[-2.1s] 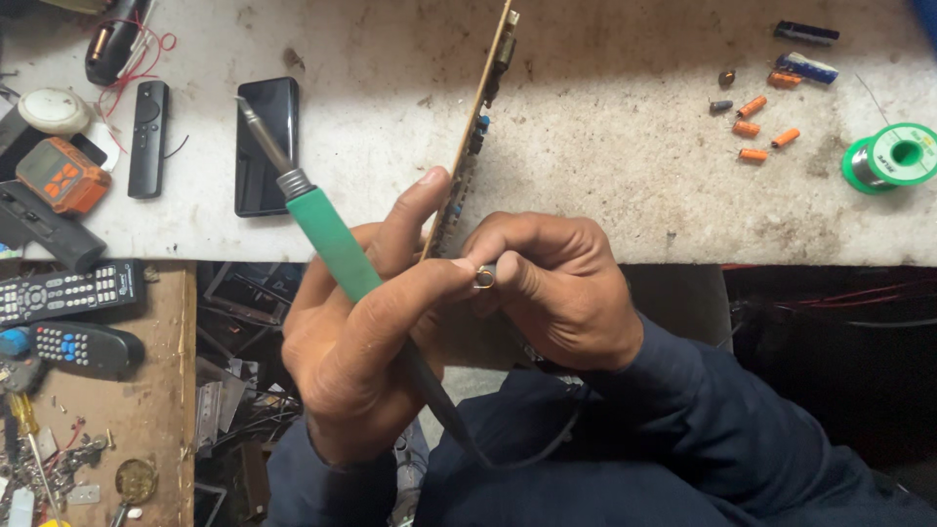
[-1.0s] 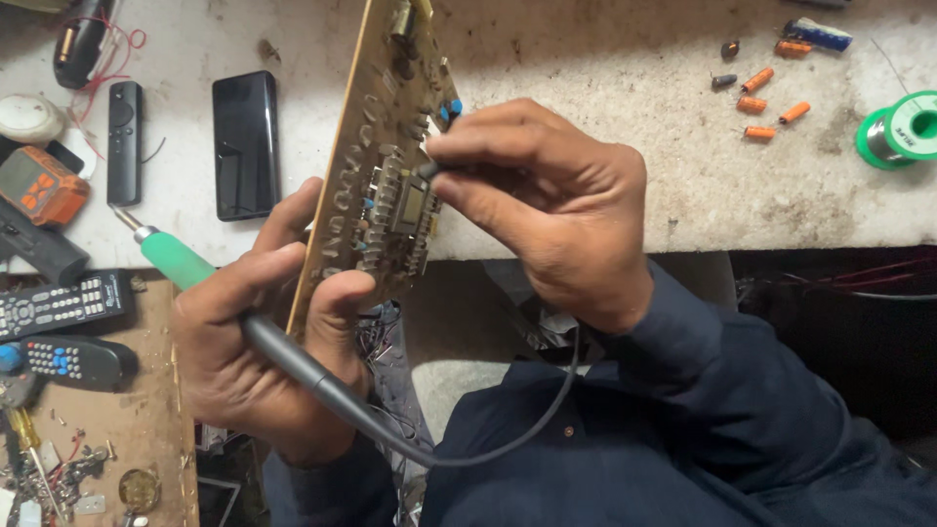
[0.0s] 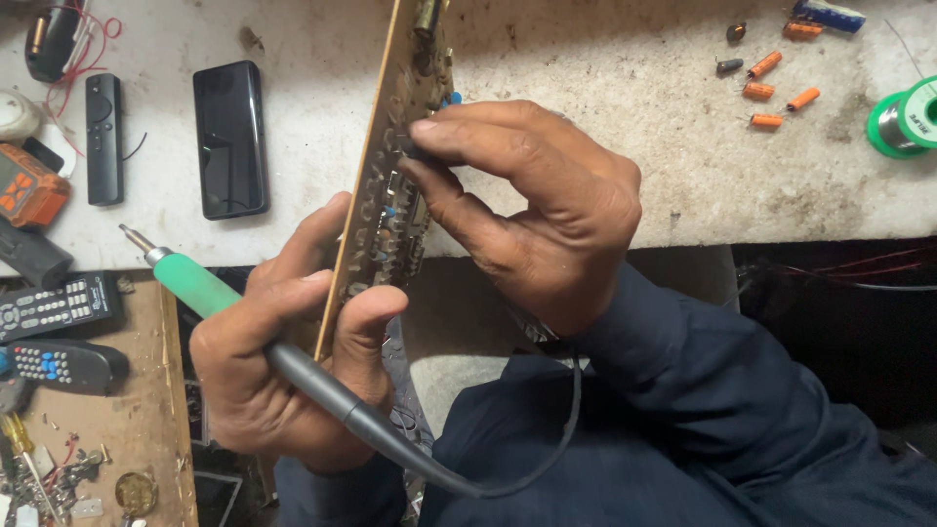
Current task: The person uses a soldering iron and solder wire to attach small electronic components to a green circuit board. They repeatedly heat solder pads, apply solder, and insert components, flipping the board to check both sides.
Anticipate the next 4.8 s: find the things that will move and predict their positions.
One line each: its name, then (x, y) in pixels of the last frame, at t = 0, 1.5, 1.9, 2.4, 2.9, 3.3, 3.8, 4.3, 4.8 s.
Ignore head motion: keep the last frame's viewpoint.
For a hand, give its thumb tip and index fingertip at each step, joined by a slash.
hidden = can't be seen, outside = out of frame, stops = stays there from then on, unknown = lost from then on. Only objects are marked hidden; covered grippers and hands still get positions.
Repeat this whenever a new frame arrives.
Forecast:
left hand: (393, 288)/(304, 282) (428, 302)/(329, 284) (414, 296)/(320, 281) (419, 294)/(331, 282) (423, 292)/(336, 284) (424, 294)/(337, 283) (426, 294)/(340, 287) (426, 294)/(338, 289) (421, 299)/(338, 297)
right hand: (415, 174)/(424, 129) (423, 149)/(398, 117) (412, 161)/(404, 118) (419, 172)/(417, 131) (433, 181)/(433, 139) (426, 174)/(435, 136) (420, 178)/(442, 147) (423, 170)/(444, 143) (437, 181)/(431, 136)

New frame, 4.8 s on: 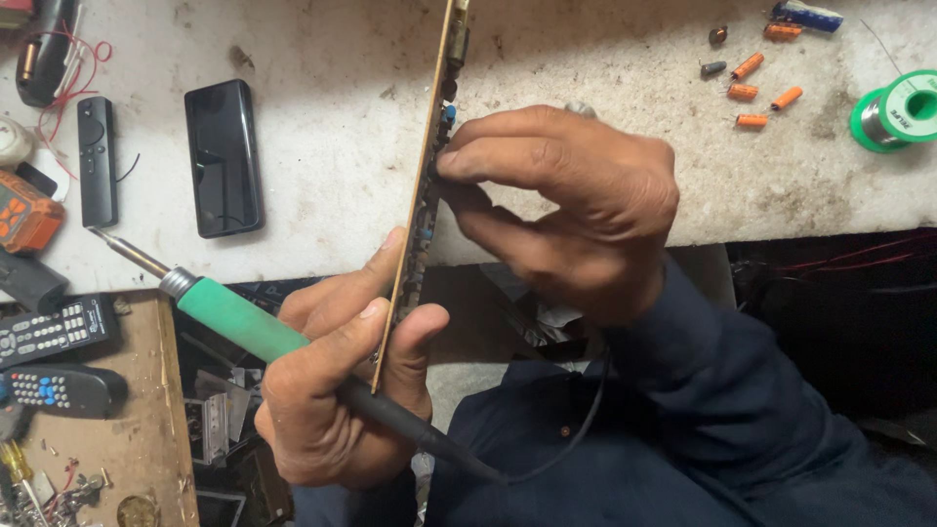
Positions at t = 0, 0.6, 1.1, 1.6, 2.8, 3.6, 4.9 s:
green-handled soldering iron: (249, 324) (12, 225) (315, 205) (334, 201) (321, 227) (330, 225) (193, 257)
green and tan circuit board: (425, 190) (387, 243) (498, 281) (510, 282) (511, 291) (499, 323) (475, 267)
small dark capacitor: (425, 169) (400, 167) (518, 215) (536, 216) hidden hidden hidden
left hand: (443, 312)/(366, 315) (189, 216)/(133, 189) (411, 189)/(390, 191) (432, 179)/(412, 187) (416, 216)/(400, 216) (425, 234)/(415, 227) (406, 314)/(347, 236)
right hand: (454, 197)/(451, 156) (442, 179)/(437, 107) (536, 226)/(524, 172) (556, 229)/(551, 161) (597, 232)/(557, 231) (590, 291)/(535, 268) (603, 257)/(580, 173)

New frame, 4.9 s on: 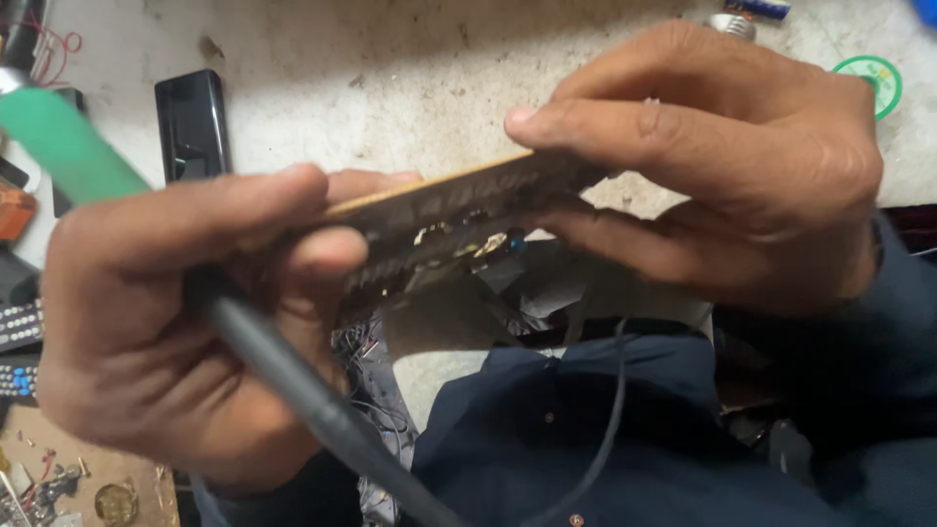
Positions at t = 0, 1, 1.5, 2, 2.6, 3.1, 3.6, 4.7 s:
green-handled soldering iron: (95, 176) (399, 259) (424, 254) (449, 245) (373, 215) (450, 210) (458, 201) (459, 192)
green and tan circuit board: (439, 234) (458, 129) (460, 140) stops
green solder wire spool: (867, 85) (867, 85) (867, 85) (867, 85) (867, 85) (813, 125) (620, 192) (627, 191)
left hand: (341, 254)/(275, 171) (460, 259)/(463, 245) (481, 266)/(488, 260) (485, 271)/(503, 240) (435, 272)/(406, 213) (433, 230)/(428, 205) (446, 216)/(439, 194) (443, 202)/(442, 182)
right hand: (555, 209)/(521, 111) (551, 144)/(531, 142) (550, 171)/(543, 159) (572, 185)/(545, 155) (736, 147)/(786, 101) (731, 150)/(751, 128) (579, 187)/(596, 126) (587, 186)/(605, 127)

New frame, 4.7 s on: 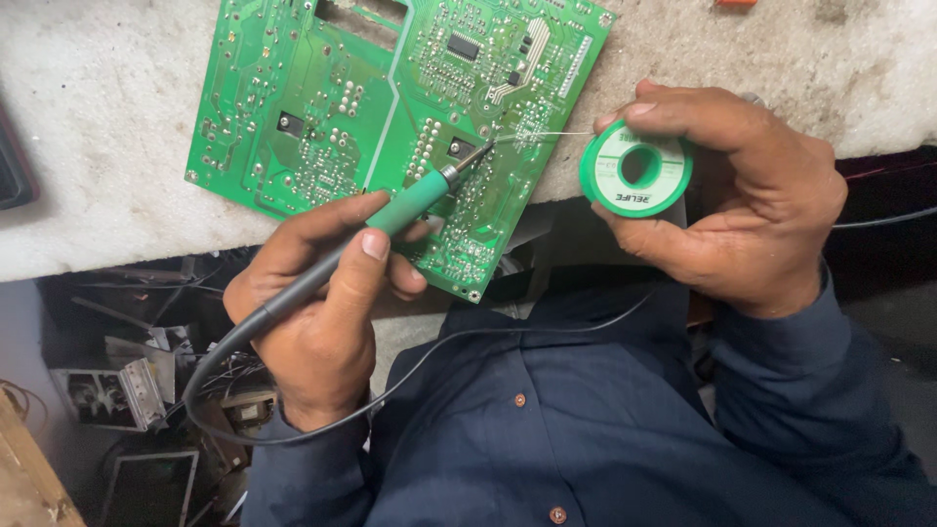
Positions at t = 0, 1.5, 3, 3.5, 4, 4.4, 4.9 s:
green-handled soldering iron: (401, 209) (409, 216) (409, 218) (413, 219) (413, 217) (409, 212) (422, 206)
left hand: (376, 232)/(373, 193) (388, 245)/(379, 206) (383, 249)/(375, 211) (391, 248)/(383, 212) (389, 247)/(381, 211) (384, 244)/(376, 204) (401, 237)/(389, 197)
right hand: (598, 198)/(640, 112) (600, 201)/(634, 119) (602, 201)/(644, 116) (594, 205)/(630, 123) (594, 207)/(630, 125) (608, 197)/(661, 101) (602, 194)/(647, 112)

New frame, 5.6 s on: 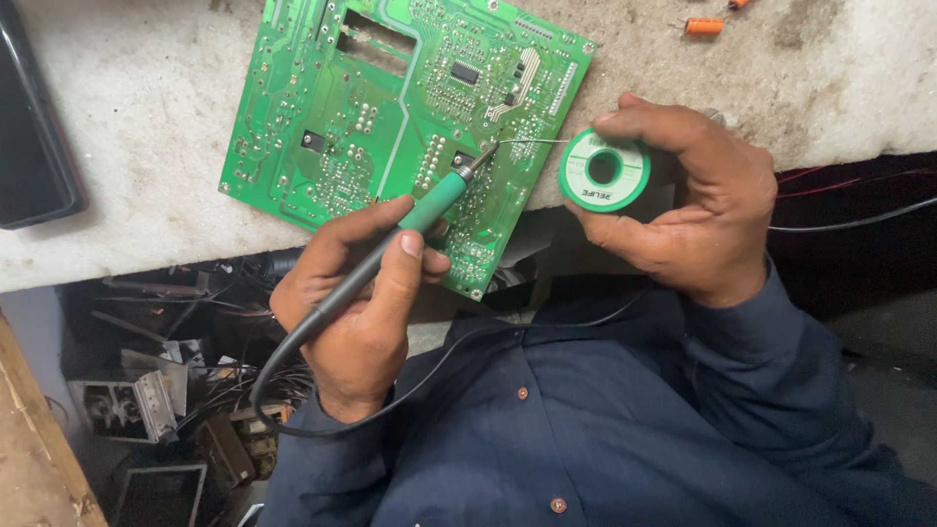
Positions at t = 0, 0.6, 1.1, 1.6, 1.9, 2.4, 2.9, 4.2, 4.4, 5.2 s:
green-handled soldering iron: (427, 209) (415, 206) (405, 274) (413, 284) (409, 294) (413, 293) (411, 291) (349, 266) (373, 246) (363, 201)
green and tan circuit board: (406, 129) (406, 129) (406, 148) (395, 182) (397, 183) (397, 189) (396, 189) (385, 136) (383, 99) (403, 121)
green solder wire spool: (605, 170) (685, 82) stops
left hand: (411, 238)/(401, 204) (482, 289)/(451, 220) (472, 299)/(467, 277) (410, 339)/(380, 281) (395, 326)/(378, 292) (398, 316)/(382, 286) (395, 314)/(379, 284) (400, 382)/(389, 286) (474, 340)/(448, 252) (463, 265)/(443, 222)
right hand: (576, 194)/(609, 128) (638, 128)/(713, 54) (546, 232)/(512, 215) (506, 231)/(478, 224) (509, 226)/(478, 239) (497, 233)/(474, 230) (495, 234)/(472, 229) (585, 231)/(534, 163) (723, 190)/(713, 122) outside

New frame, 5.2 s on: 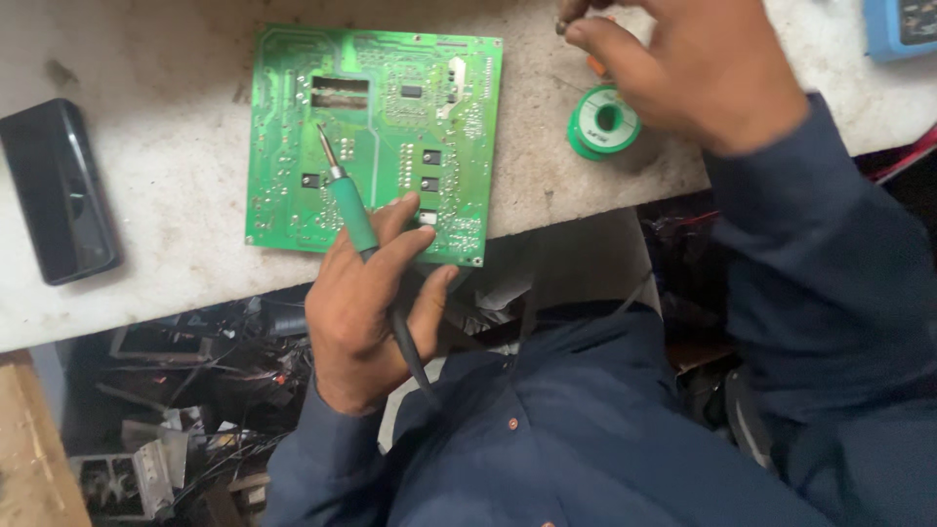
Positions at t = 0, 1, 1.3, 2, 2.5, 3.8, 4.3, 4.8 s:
green-handled soldering iron: (354, 220) (456, 266) (436, 287) (425, 278) (444, 289) (422, 302) (425, 298) (352, 245)
small dark capacitor: (562, 25) (534, 341) (536, 341) (527, 332) (529, 345) (540, 348) (541, 345) (539, 318)
left hand: (438, 270)/(417, 231) (500, 365)/(510, 328) (518, 359)/(518, 331) (505, 342)/(492, 317) (508, 368)/(503, 332) (538, 369)/(520, 334) (529, 365)/(519, 343) (471, 306)/(431, 265)
right hand: (573, 36)/(589, 16) (543, 352)/(531, 323) (535, 342)/(535, 310) (521, 340)/(532, 305) (526, 347)/(533, 316) (562, 337)/(542, 323) (566, 335)/(544, 313) (545, 316)/(543, 294)

